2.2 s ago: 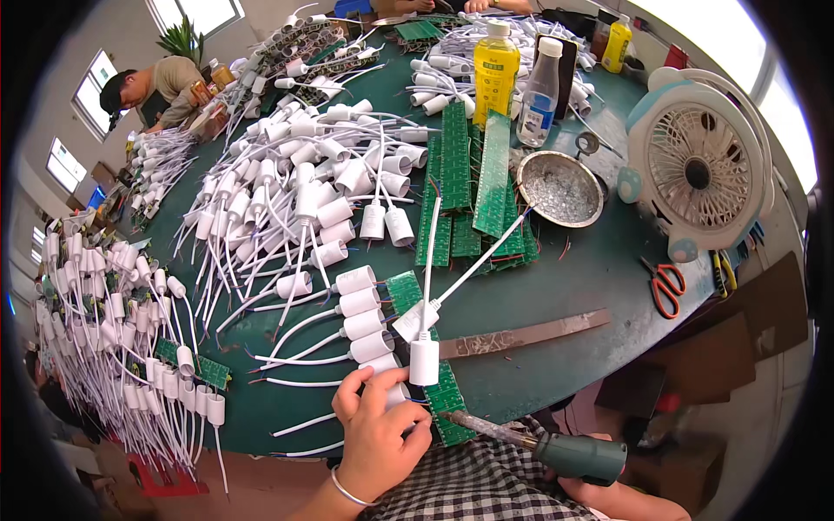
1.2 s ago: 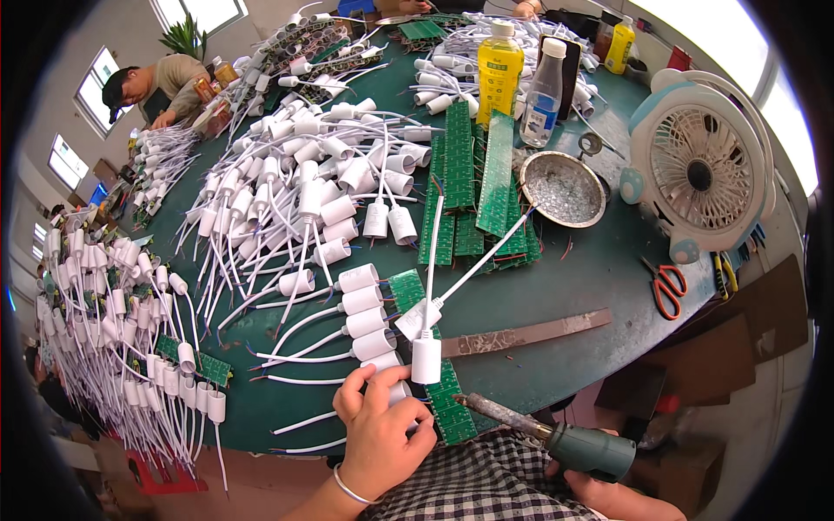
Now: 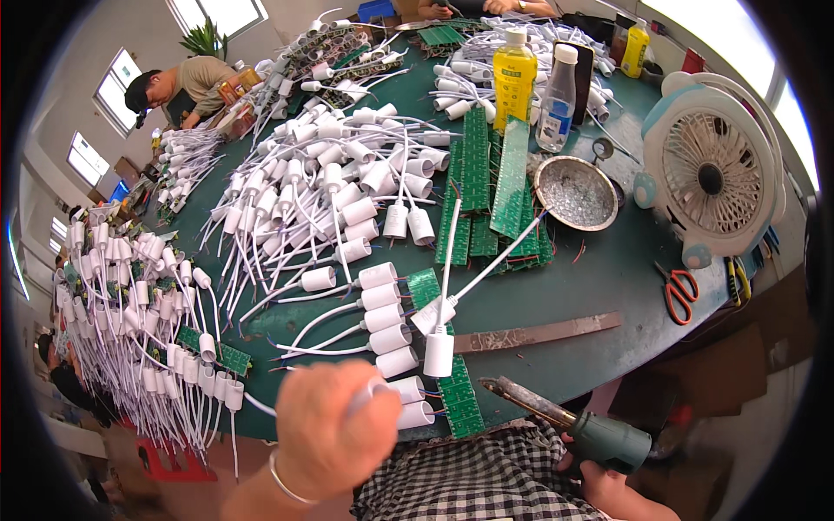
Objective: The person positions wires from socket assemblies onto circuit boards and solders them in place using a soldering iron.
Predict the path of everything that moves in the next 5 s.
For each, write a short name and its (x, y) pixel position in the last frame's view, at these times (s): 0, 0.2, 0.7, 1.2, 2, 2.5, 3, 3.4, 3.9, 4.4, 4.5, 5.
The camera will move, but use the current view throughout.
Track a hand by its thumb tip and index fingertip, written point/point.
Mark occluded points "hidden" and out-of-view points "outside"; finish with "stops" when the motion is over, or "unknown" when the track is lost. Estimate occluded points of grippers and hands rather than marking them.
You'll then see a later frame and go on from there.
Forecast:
green soldering gun: (593, 435) (585, 438) (572, 462) (563, 463) (579, 458) (577, 460) (567, 464) (602, 444) (600, 445) (565, 461) (575, 456) (717, 299)
white socket with wire: (366, 395) (409, 440) hidden hidden hidden hidden hidden hidden hidden hidden hidden hidden
left hand: (385, 398)/(391, 386) (424, 454)/(428, 446) (430, 434)/(430, 433) (428, 437)/(430, 433) (435, 442)/(431, 438) (432, 442)/(431, 439) stops
right hand: (585, 464)/(576, 435) (579, 468)/(566, 442) (567, 486)/(563, 464) (559, 484)/(554, 472) (570, 484)/(567, 462) (571, 483)/(567, 463) (564, 483)/(558, 471) (593, 471)/(592, 441) (592, 474)/(589, 443) (565, 484)/(561, 467) (572, 482)/(565, 466) (689, 333)/(695, 293)

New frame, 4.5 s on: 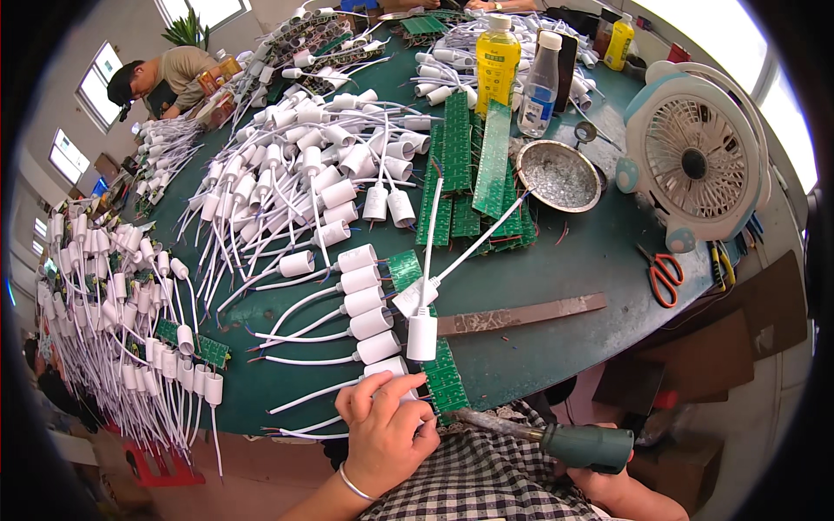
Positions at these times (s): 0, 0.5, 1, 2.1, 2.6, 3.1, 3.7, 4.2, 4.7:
green soldering gun: (568, 443) (708, 281) (605, 434) (614, 343) (590, 266) (620, 238) (634, 251) (639, 263) (640, 262)
green circuit board strip with white sockets attached: (429, 336) (429, 336) (429, 336) (429, 336) (429, 336) (423, 340) (77, 323) (176, 339) (178, 336)
left hand: (422, 423)/(421, 420) (418, 424)/(415, 422) (428, 425)/(426, 422) (428, 425)/(425, 422) (442, 430)/(445, 411) (443, 423)/(439, 414) unknown
right hand: (566, 469)/(558, 453) (681, 314)/(686, 275) (603, 456)/(603, 412) (610, 389)/(594, 332) (601, 304)/(570, 263) (630, 275)/(615, 234) (640, 280)/(620, 248) (642, 291)/(623, 254) (643, 292)/(621, 253)

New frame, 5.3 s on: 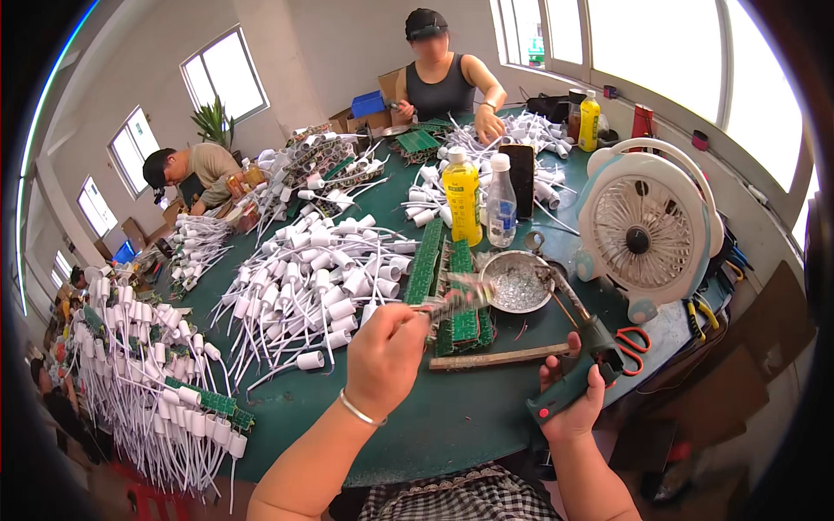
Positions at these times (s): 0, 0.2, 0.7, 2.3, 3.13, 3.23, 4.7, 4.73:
green circuit board strip: (450, 302) (403, 418) (392, 440) (346, 443) (384, 447) (385, 452) (408, 437) (408, 437)
left hand: (424, 330)/(425, 319) (395, 403)/(398, 398) (409, 503)/(424, 476) (358, 390)/(359, 391) (407, 452)/(384, 418) (405, 423)/(372, 407) (447, 385)/(441, 350) (450, 378)/(446, 345)

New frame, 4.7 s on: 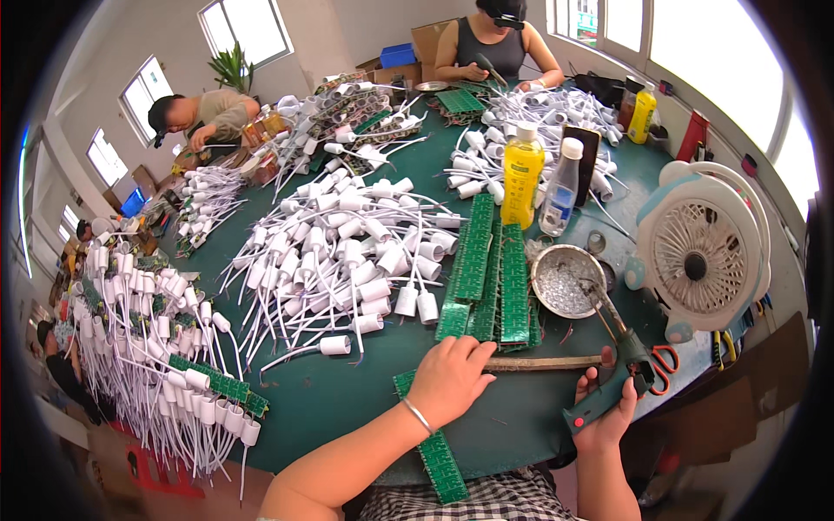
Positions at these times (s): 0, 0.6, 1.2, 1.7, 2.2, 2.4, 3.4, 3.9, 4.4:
green soldering gun: (631, 354) (637, 355) (641, 355) (606, 392) (552, 399) (545, 402) (512, 417) (498, 425) (492, 431)
long rusty metal bar: (537, 363) (529, 395) (508, 409) stops
white socket with wire: (335, 345) (335, 345) (338, 343) (378, 395) (375, 374) (376, 373) hidden hidden hidden
left hand: (489, 378)/(491, 343) (486, 425)/(484, 408) (356, 356)/(347, 334) (396, 410)/(397, 390) (397, 386)/(395, 375) stops
right hand: (633, 376)/(621, 349) (638, 374)/(627, 349) (641, 377)/(631, 350) (602, 429)/(574, 403) (554, 430)/(536, 396) (545, 436)/(526, 407) (505, 447)/(501, 420) (490, 453)/(503, 413) (491, 454)/(504, 417)

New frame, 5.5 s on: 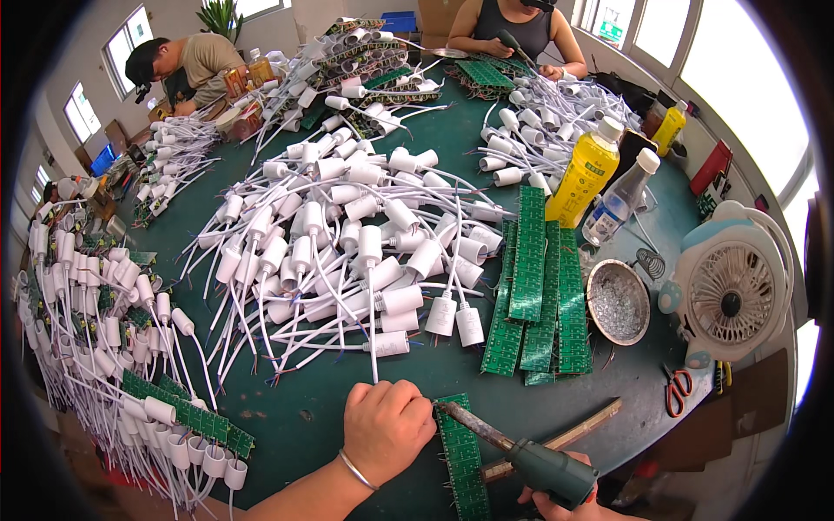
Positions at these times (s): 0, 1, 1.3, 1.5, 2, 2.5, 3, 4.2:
green soldering gun: (538, 464) (563, 457) (561, 458) (561, 459) (573, 459) (566, 456) (560, 461) (544, 477)
white socket with wire: (390, 343) (390, 343) (390, 343) (390, 343) (388, 339) (410, 443) hidden hidden
right hand: (530, 487)/(543, 452) (549, 486)/(545, 459) (548, 489)/(539, 466) (550, 491)/(539, 470) (560, 488)/(547, 462) (552, 486)/(542, 460) (551, 489)/(544, 466) (532, 498)/(549, 468)

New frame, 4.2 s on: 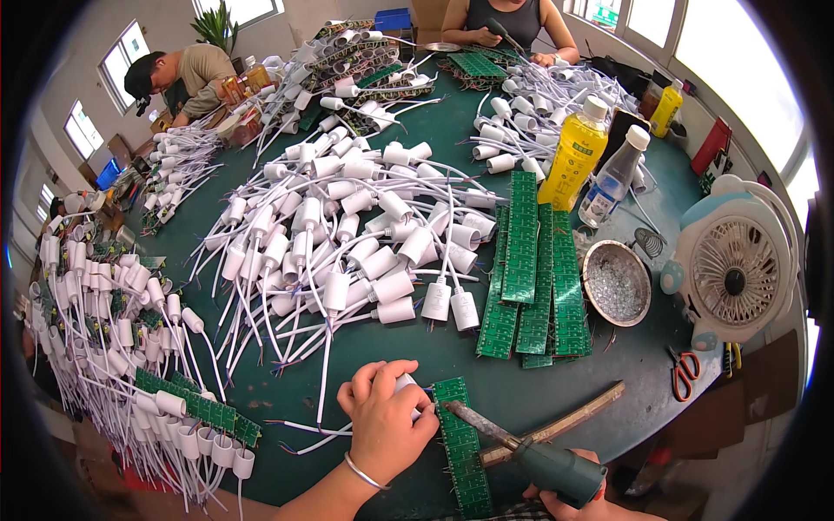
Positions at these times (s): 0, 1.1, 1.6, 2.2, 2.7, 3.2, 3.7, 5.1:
green soldering gun: (546, 464) (554, 457) (568, 448) (578, 450) (563, 454) (547, 466) (544, 473) (536, 468)
white socket with wire: (336, 292) (336, 292) (336, 292) (331, 295) (406, 435) hidden hidden hidden
left hand: (424, 414)/(420, 415) (425, 409)/(421, 410) (426, 408)/(422, 408) (344, 298)/(336, 280) (424, 445)/(426, 438) (425, 430)/(424, 430) (424, 429)/(423, 430) (428, 423)/(423, 423)
right hand: (535, 485)/(551, 454) (540, 478)/(541, 457) (554, 477)/(549, 463) (571, 482)/(563, 453) (554, 481)/(548, 467) (545, 488)/(543, 471) (539, 491)/(548, 467) (532, 494)/(550, 457)

